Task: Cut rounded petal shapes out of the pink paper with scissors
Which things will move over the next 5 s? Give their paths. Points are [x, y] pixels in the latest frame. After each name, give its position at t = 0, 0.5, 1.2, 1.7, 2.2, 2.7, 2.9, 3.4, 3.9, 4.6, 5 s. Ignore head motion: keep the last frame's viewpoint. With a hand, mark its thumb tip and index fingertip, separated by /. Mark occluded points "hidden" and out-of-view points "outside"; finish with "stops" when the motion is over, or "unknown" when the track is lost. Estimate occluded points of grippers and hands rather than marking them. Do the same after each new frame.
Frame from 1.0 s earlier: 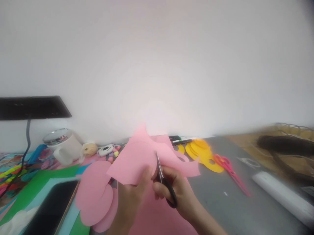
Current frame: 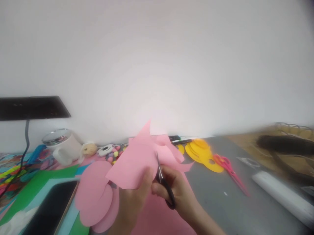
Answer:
left hand: [148, 166]/[140, 165] [150, 166]/[147, 170] [147, 165]/[147, 175] [145, 166]/[137, 164] [147, 167]/[135, 157] [146, 168]/[132, 155] [146, 167]/[132, 154] [145, 167]/[128, 152] [143, 168]/[126, 154] [149, 166]/[138, 161] [149, 167]/[138, 164]

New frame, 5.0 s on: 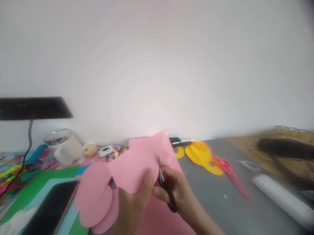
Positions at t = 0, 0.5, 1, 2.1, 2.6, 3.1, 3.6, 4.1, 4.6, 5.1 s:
left hand: [150, 168]/[139, 165] [150, 167]/[145, 167] [148, 168]/[137, 160] [151, 169]/[144, 169] [151, 169]/[149, 171] [151, 168]/[143, 163] [149, 169]/[140, 163] [149, 168]/[142, 164] [148, 168]/[142, 167] [146, 168]/[139, 165]
right hand: [150, 191]/[163, 189] [149, 192]/[158, 190] [149, 190]/[157, 190] [148, 199]/[160, 191] [148, 200]/[159, 191] [149, 196]/[161, 192] [149, 198]/[162, 192] [150, 198]/[159, 195] [151, 194]/[157, 195] [148, 194]/[157, 194]

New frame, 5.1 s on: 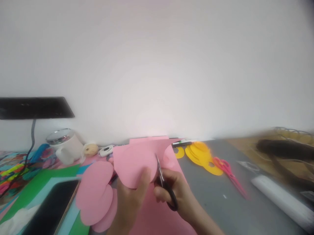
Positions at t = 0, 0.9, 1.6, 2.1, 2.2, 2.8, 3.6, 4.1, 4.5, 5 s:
left hand: [147, 166]/[140, 163] [152, 167]/[148, 166] [152, 168]/[148, 164] [151, 167]/[146, 163] [151, 167]/[147, 164] [149, 167]/[145, 167] [151, 167]/[149, 171] [151, 168]/[146, 164] [151, 168]/[147, 165] [149, 168]/[144, 165]

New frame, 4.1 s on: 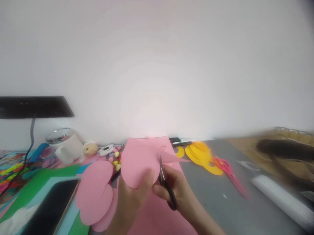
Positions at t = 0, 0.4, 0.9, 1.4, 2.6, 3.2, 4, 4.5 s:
left hand: [151, 168]/[146, 164] [151, 168]/[147, 164] [149, 168]/[144, 165] [149, 167]/[144, 168] [146, 165]/[143, 172] [145, 166]/[141, 176] [153, 166]/[147, 165] [153, 167]/[150, 169]
right hand: [150, 188]/[160, 186] [149, 189]/[160, 187] [149, 190]/[160, 188] [150, 188]/[157, 189] [151, 189]/[154, 185] [151, 190]/[154, 187] [148, 197]/[160, 188] [151, 192]/[158, 187]

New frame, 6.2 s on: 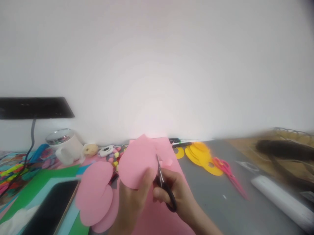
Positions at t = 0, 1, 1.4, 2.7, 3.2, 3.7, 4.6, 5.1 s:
left hand: [151, 167]/[151, 177] [150, 167]/[148, 175] [150, 166]/[147, 176] [152, 169]/[150, 172] [150, 169]/[149, 178] [150, 168]/[148, 173] [148, 165]/[146, 179] [151, 168]/[148, 167]

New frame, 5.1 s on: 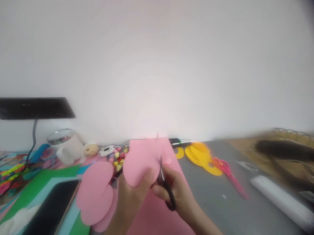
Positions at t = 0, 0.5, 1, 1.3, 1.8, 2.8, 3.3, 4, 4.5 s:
left hand: [152, 168]/[148, 167] [151, 167]/[148, 167] [151, 167]/[149, 168] [151, 167]/[150, 171] [151, 167]/[152, 171] [149, 167]/[147, 173] [147, 165]/[145, 179] [151, 165]/[146, 164] [151, 165]/[146, 164]

